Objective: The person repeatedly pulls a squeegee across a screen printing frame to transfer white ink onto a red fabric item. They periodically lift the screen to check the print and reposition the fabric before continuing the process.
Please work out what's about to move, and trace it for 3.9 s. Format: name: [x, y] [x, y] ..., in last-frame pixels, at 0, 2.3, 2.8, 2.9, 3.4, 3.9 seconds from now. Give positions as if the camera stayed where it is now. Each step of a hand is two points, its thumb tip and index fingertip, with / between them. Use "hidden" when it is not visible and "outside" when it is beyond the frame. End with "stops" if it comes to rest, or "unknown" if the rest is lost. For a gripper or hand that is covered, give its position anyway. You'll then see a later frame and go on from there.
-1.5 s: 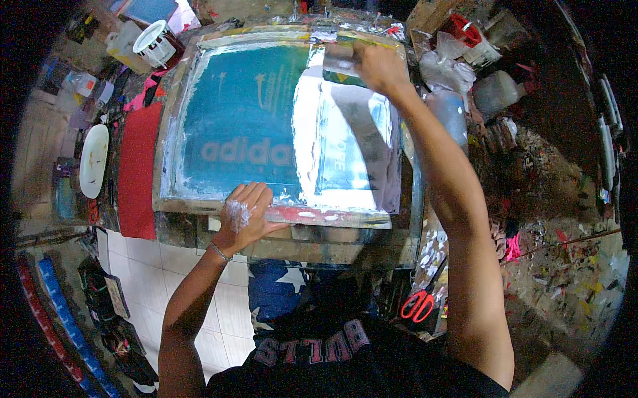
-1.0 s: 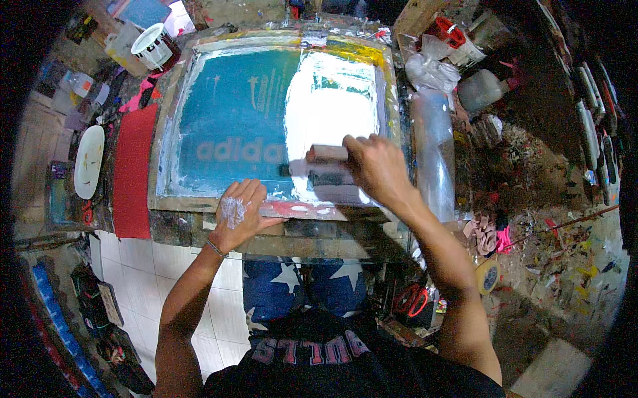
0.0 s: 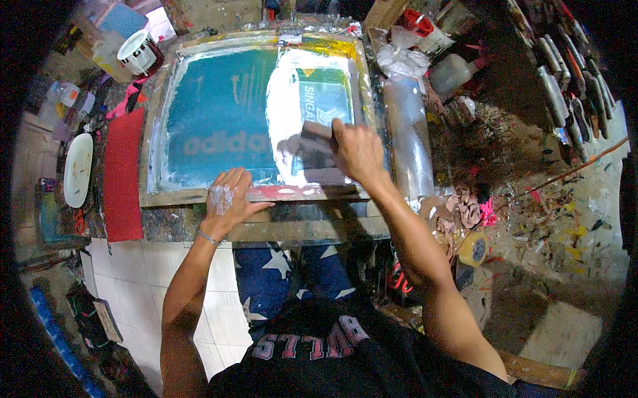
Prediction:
screen printing frame with teal mesh: [257, 117] [295, 19] outside outside outside [252, 11]
red fabric sheet: hidden [325, 131] [318, 127] [318, 127] [229, 125] [136, 199]
left hand: [269, 204]/[247, 184] [224, 31]/[196, 16] [296, 82]/[296, 66] [295, 83]/[295, 73] [189, 106]/[183, 94] [148, 134]/[128, 120]
right hand: [337, 138]/[340, 132] outside/[407, 8] unknown

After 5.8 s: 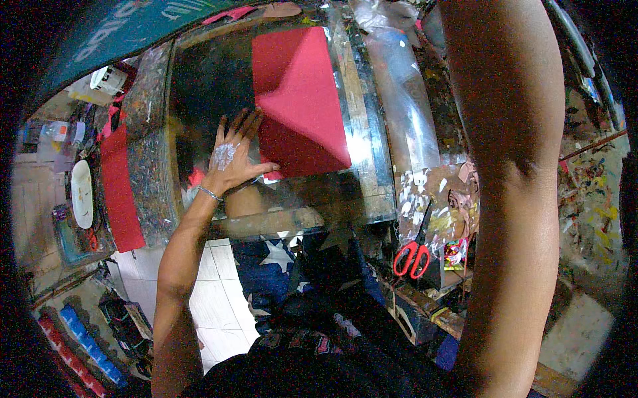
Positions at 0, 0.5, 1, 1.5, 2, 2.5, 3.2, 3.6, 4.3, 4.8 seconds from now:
wooden squeegee: hidden hidden hidden [270, 109] [287, 113] [294, 131] [284, 76] [292, 106] [296, 87] [290, 69]
screen printing frame with teal mesh: hidden hidden outside [202, 94] [228, 108] [229, 107] [235, 110] [233, 106] [235, 109] [231, 105]
red fabric sheet: [299, 104] [299, 103] [299, 102] [287, 178] stops
left hand: [274, 168]/[258, 113] [278, 166]/[260, 112] [278, 167]/[261, 114] [208, 178]/[190, 143] [256, 195]/[233, 175] [254, 199]/[233, 178] [254, 201]/[232, 183] [256, 201]/[233, 180] [255, 197]/[231, 181] [257, 196]/[234, 176]

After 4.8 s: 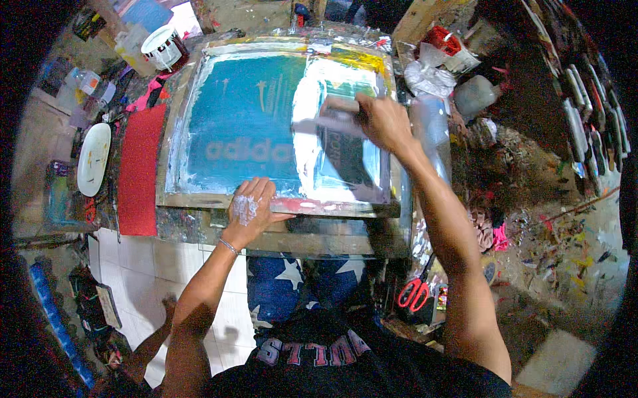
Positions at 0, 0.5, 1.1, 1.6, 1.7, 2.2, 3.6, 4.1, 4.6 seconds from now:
wooden squeegee: [347, 108] [323, 99] [342, 168] [341, 172] [337, 189] [343, 69] hidden hidden hidden
screen printing frame with teal mesh: [283, 124] [281, 129] [285, 124] [284, 127] [282, 126] [284, 128] [328, 22] hidden hidden
red fabric sheet: [352, 207] [352, 207] [352, 207] [352, 207] [352, 207] [352, 207] [352, 207] [338, 144] [227, 152]
left hand: [286, 216]/[270, 191] [284, 218]/[269, 195] [285, 214]/[267, 190] [286, 213]/[268, 191] [285, 214]/[267, 191] [284, 217]/[266, 196] [277, 28]/[274, 15] [315, 100]/[317, 88] [177, 123]/[175, 108]
right hand: [360, 114]/[361, 107] [337, 107]/[332, 92] [360, 171]/[359, 164] [360, 177]/[356, 169] [357, 190]/[354, 180] [354, 79]/[356, 67] outside unknown

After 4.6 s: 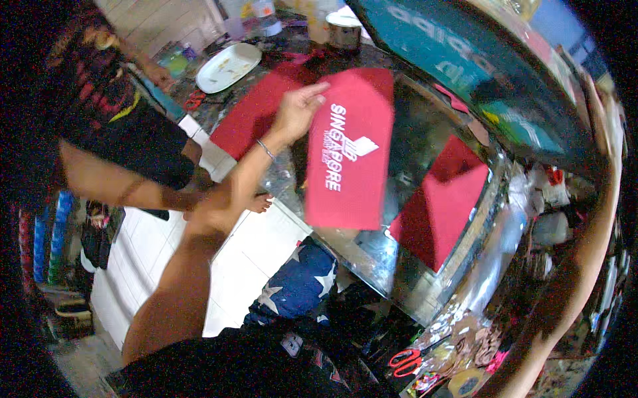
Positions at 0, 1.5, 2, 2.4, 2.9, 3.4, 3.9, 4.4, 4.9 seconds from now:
wooden squeegee: hidden hidden hidden hidden [430, 210] [425, 220] [455, 173] [466, 140] [438, 212]
red fabric sheet: [442, 202] [446, 206] [444, 207] [473, 219] hidden hidden hidden hidden hidden
left hand: [325, 98]/[330, 85] [383, 225]/[407, 188] [381, 222]/[405, 186] [450, 153]/[438, 56] [352, 222]/[359, 200] [355, 228]/[357, 201] [352, 231]/[355, 206] [349, 231]/[351, 207] [357, 231]/[355, 205]

